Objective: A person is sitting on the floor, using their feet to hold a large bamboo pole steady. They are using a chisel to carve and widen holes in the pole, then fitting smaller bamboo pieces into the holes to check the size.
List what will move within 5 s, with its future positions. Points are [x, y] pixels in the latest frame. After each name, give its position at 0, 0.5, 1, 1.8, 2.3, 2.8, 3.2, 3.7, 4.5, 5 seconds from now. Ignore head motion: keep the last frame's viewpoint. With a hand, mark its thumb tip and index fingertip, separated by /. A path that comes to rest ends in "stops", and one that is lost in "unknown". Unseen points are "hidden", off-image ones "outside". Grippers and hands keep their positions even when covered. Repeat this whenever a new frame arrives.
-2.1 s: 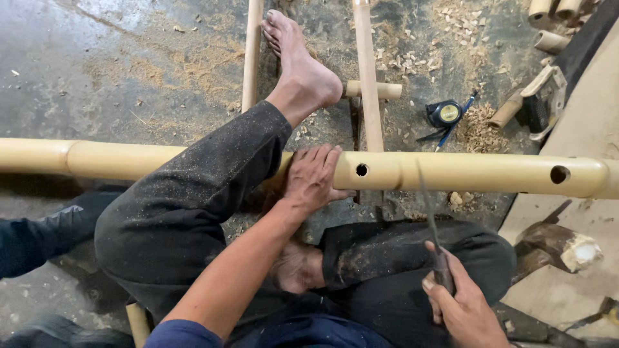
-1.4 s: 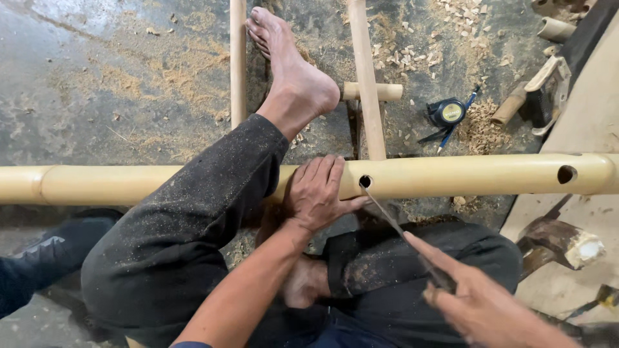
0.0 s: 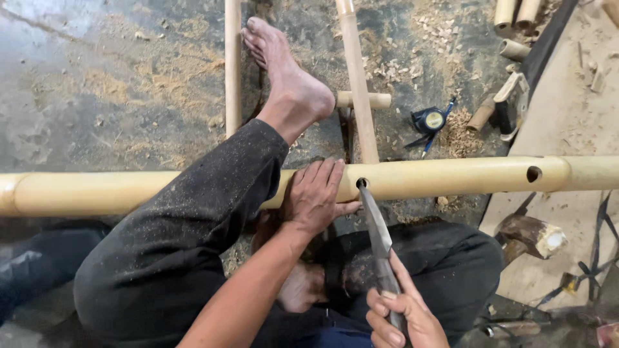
carving knife with dark wooden handle: [381, 253] [404, 234] [392, 251] [415, 258] [382, 255] [424, 254] [431, 233] [421, 106] [439, 139] [399, 100]
left hand: [365, 208]/[342, 168] [367, 191]/[341, 171] [363, 194]/[342, 168] [376, 206]/[344, 169] [362, 196]/[344, 170] [372, 210]/[344, 172] [372, 215]/[346, 171] [400, 209]/[368, 172] [399, 207]/[372, 180] [399, 199]/[365, 191]
right hand: [384, 307]/[387, 253] [424, 285]/[397, 235] [395, 273]/[384, 244] [421, 292]/[408, 241] [382, 270]/[381, 228] [429, 290]/[412, 240] [449, 274]/[431, 225] [418, 97]/[437, 60] [507, 95]/[494, 82] [380, 103]/[374, 111]

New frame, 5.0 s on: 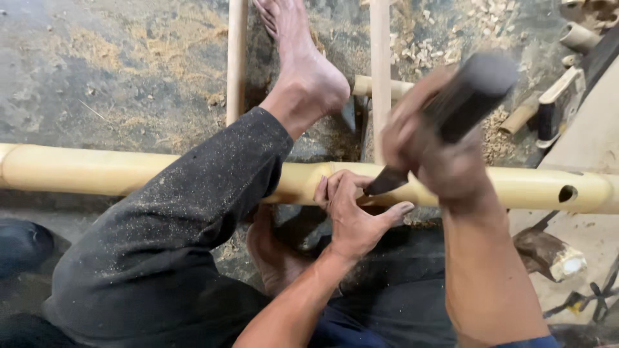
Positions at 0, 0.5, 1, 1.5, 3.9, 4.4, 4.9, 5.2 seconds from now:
carving knife with dark wooden handle: [437, 126] [476, 87] [502, 179] [441, 159] hidden hidden hidden [475, 209]
long bamboo pole with holes: [346, 185] [351, 184] [350, 193] [345, 190] [363, 200] [340, 179] [372, 224] [348, 192]
left hand: [412, 213]/[375, 197] [415, 216]/[386, 184] [409, 234]/[379, 175] [407, 216]/[375, 194] [375, 120]/outside [348, 196]/[373, 161] [375, 136]/[314, 48] [364, 221]/[375, 178]
right hand: [411, 127]/[401, 131] [440, 53]/[458, 36] outside/[581, 129] [410, 165]/[417, 164] unknown

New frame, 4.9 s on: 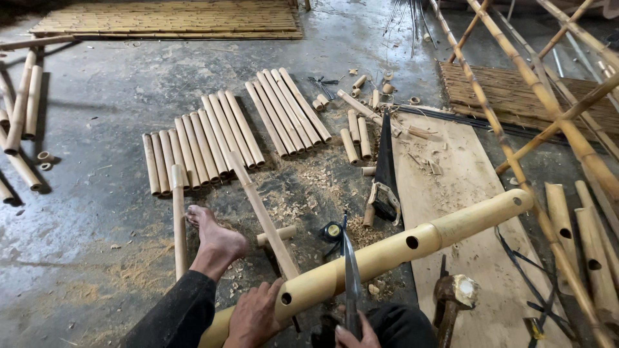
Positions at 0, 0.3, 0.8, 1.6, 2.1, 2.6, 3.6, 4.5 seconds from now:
carving knife with dark wooden handle: hidden [346, 276] [343, 280] [346, 273] [346, 274] [346, 275] [345, 278] outside
left hand: [234, 248]/[199, 227] [292, 330]/[279, 289] [290, 327]/[276, 288] [293, 323]/[278, 286] [292, 323]/[278, 286] [291, 324]/[279, 288] [280, 328]/[278, 288] [289, 327]/[263, 288]

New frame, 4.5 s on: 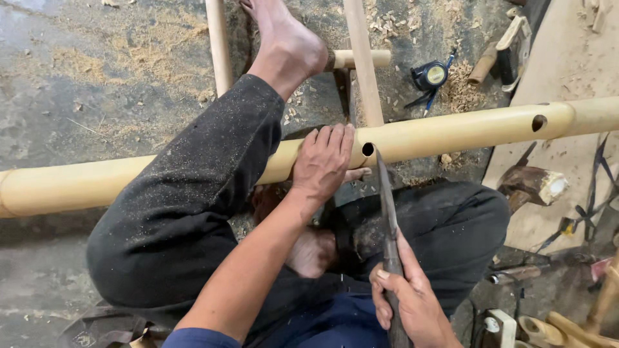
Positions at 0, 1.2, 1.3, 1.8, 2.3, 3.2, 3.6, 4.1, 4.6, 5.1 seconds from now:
carving knife with dark wooden handle: [391, 242] [425, 217] [433, 216] [456, 210] [443, 204] [388, 223] [370, 231] [414, 225] [448, 215] [467, 203]
left hand: [366, 180]/[349, 131] [390, 168]/[352, 133] [391, 167]/[353, 134] [396, 162]/[355, 135] [385, 181]/[357, 133] [367, 161]/[351, 131] [355, 153]/[349, 132] [381, 161]/[346, 134] [388, 161]/[352, 136] [390, 155]/[351, 138]
right hand: [382, 277]/[398, 231] [433, 253]/[418, 203] [440, 251]/[422, 202] [461, 236]/[426, 190] [464, 242]/[421, 194] [383, 247]/[389, 189] [361, 250]/[379, 193] [418, 262]/[406, 199] [462, 248]/[420, 192] [469, 223]/[429, 180]

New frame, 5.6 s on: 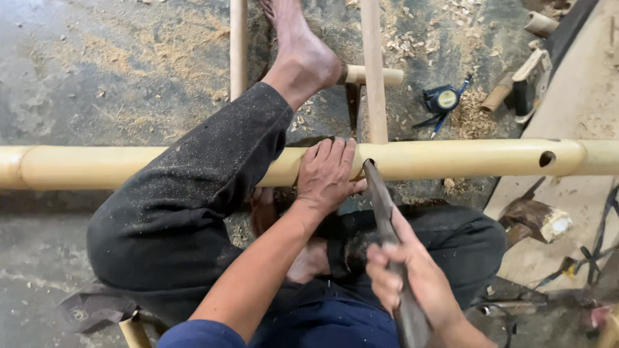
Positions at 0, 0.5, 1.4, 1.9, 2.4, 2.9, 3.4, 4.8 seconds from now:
carving knife with dark wooden handle: [390, 242] [388, 255] [439, 245] [452, 234] [391, 250] [473, 220] [318, 84] [474, 127]
left hand: [376, 184]/[352, 146] [374, 184]/[351, 151] [386, 179]/[356, 150] [386, 173]/[354, 149] [380, 186]/[353, 149] [390, 219]/[367, 160] [407, 193]/[365, 163] [404, 190]/[366, 140]
right hand: [384, 262]/[387, 208] [382, 283]/[387, 223] [440, 267]/[420, 217] [450, 254]/[420, 206] [393, 280]/[390, 221] [476, 255]/[474, 218] [288, 122]/[288, 66] [581, 105]/[535, 104]

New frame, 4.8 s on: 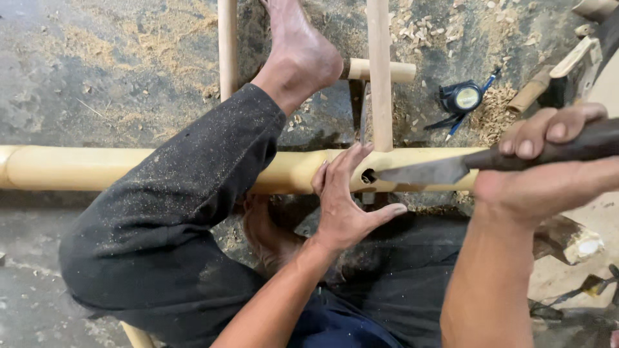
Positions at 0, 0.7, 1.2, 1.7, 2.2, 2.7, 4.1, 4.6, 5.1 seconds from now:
carving knife with dark wooden handle: [488, 160] [461, 119] [407, 114] [299, 144] [455, 142] [445, 146] [401, 136] [357, 175] [483, 186]
long bamboo pole with holes: [343, 171] [343, 172] [339, 174] [333, 176] [341, 172] [342, 176] [341, 177] [341, 178] [341, 184]
left hand: [404, 216]/[363, 157] [413, 218]/[377, 164] [409, 207]/[370, 179] [390, 206]/[368, 175] [396, 202]/[379, 186] [398, 204]/[382, 186] [405, 202]/[368, 185] [399, 210]/[365, 175] [397, 211]/[382, 168]
right hand: outside/[571, 137] [577, 79]/[508, 47] [480, 111]/[381, 114] [285, 204]/[259, 159] [557, 83]/[533, 67] [548, 82]/[521, 71] [458, 124]/[368, 150] [380, 205]/[330, 185] [611, 206]/[561, 140]

